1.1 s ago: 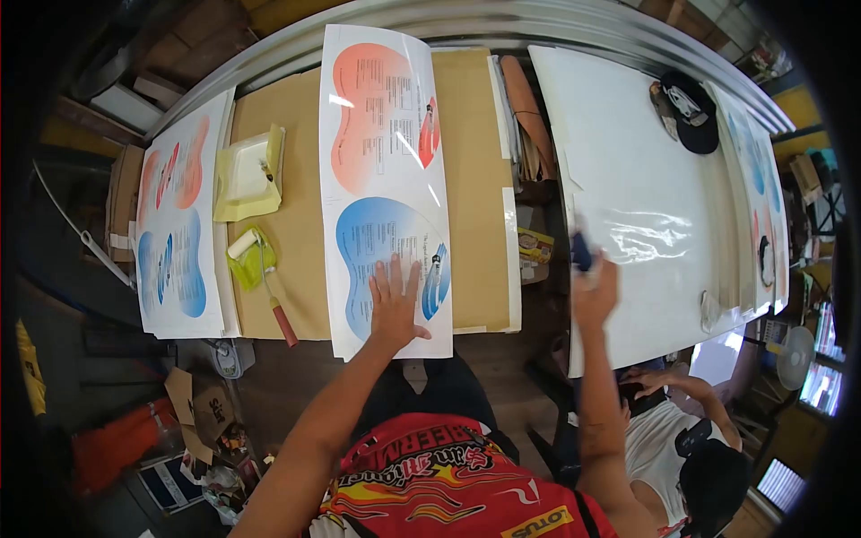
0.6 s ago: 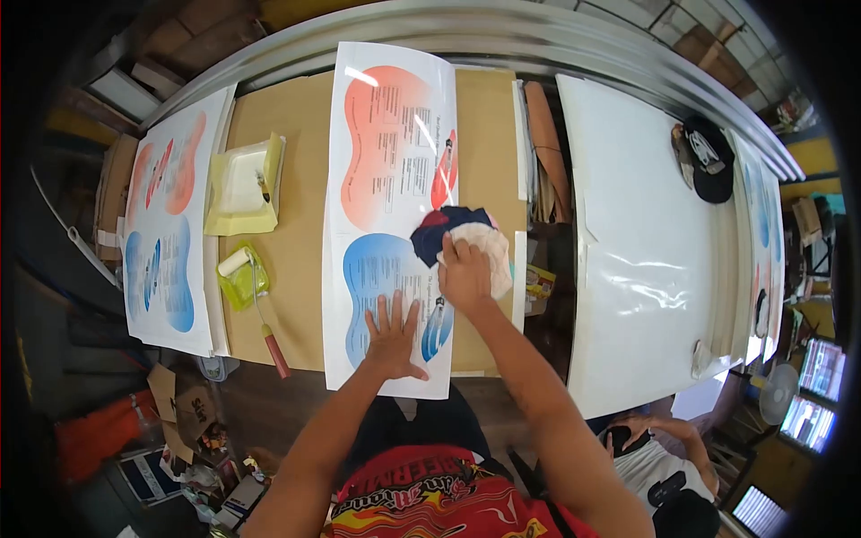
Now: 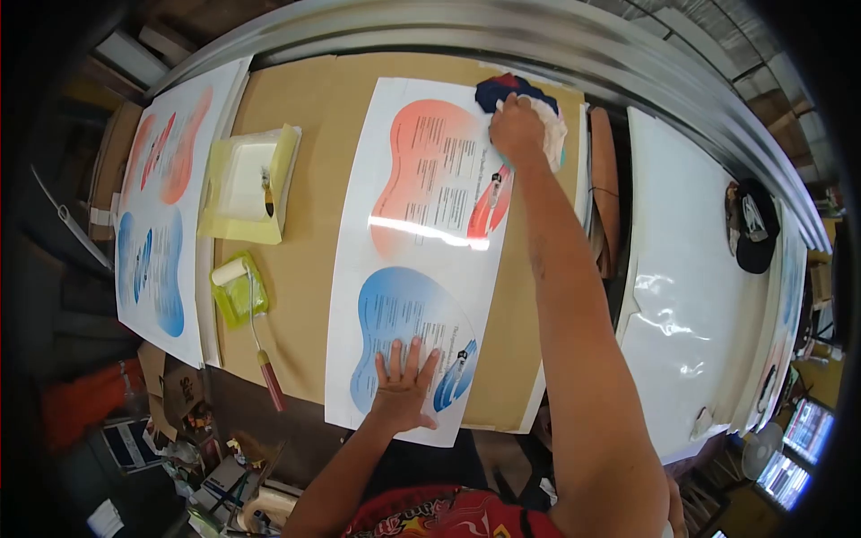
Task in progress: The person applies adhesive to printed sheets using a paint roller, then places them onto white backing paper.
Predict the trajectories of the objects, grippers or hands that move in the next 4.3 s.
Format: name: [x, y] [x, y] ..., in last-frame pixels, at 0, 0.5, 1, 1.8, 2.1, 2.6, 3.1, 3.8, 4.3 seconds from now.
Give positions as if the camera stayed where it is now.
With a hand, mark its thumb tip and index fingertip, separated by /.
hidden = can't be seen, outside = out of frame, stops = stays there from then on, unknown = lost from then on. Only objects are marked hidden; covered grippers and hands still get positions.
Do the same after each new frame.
sheet with red and blue print and white reverse: [417, 271] [417, 278] [416, 287] [445, 356] [450, 296] [435, 280] [443, 283] [442, 284] [427, 280]
navy and cream cloth rag: [523, 113] [472, 406] [649, 398] stops
right hand: [498, 110]/[511, 98] [454, 445]/[455, 416] [621, 433]/[655, 420] [547, 451]/[546, 437] [543, 413]/[546, 396] [537, 387]/[550, 368] [538, 386]/[547, 383] [540, 389]/[549, 385] [540, 389]/[550, 390]

